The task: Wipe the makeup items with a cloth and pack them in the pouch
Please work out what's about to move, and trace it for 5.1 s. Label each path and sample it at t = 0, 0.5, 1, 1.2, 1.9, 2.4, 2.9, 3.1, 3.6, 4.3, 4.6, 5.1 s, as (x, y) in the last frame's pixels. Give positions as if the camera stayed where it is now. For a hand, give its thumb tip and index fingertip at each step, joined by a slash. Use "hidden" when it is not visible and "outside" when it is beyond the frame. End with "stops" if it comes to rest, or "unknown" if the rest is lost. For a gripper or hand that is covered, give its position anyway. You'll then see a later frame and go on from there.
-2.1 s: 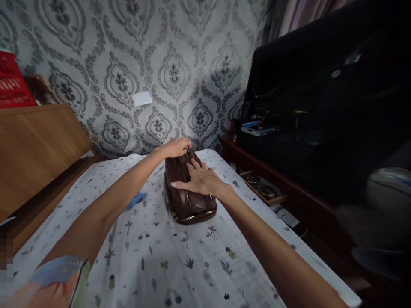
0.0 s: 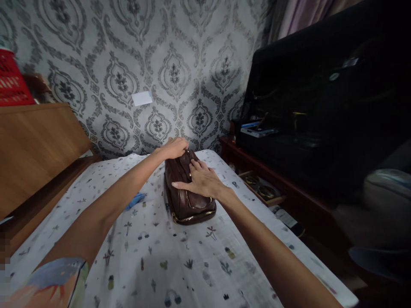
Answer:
left hand: (182, 150)/(186, 151) (182, 151)/(185, 151) (171, 147)/(171, 147) (171, 150)/(173, 148) (170, 148)/(172, 149) (172, 158)/(174, 153) (172, 158)/(173, 152) (173, 158)/(175, 153) (173, 161)/(174, 153) (175, 160)/(174, 153) (174, 160)/(174, 154) (171, 163)/(175, 163)

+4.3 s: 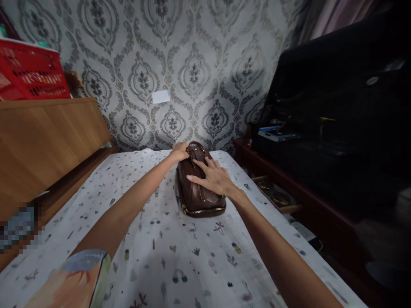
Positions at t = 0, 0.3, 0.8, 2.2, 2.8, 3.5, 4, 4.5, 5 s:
left hand: (189, 157)/(188, 150) (188, 156)/(188, 151) (185, 158)/(189, 159) (190, 147)/(185, 150) (191, 148)/(186, 151) (208, 145)/(204, 146) (201, 151)/(198, 141) (199, 157)/(197, 146) (201, 152)/(201, 149)

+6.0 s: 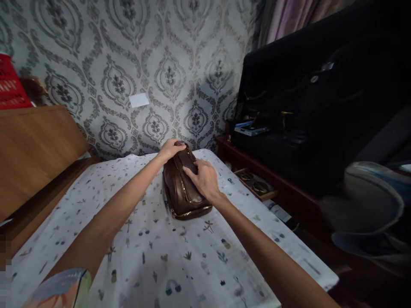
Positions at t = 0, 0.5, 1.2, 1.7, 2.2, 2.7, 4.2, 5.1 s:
left hand: (185, 147)/(181, 149) (174, 152)/(168, 154) (188, 149)/(187, 148) (193, 150)/(186, 156) (176, 155)/(172, 158) (174, 157)/(172, 161) (173, 162)/(172, 167) (189, 157)/(187, 160)
right hand: (185, 167)/(192, 164) (187, 169)/(192, 164) (190, 172)/(193, 165) (190, 171)/(192, 163) (184, 180)/(191, 168) (185, 180)/(191, 168) (183, 199)/(185, 181) (188, 199)/(193, 182)

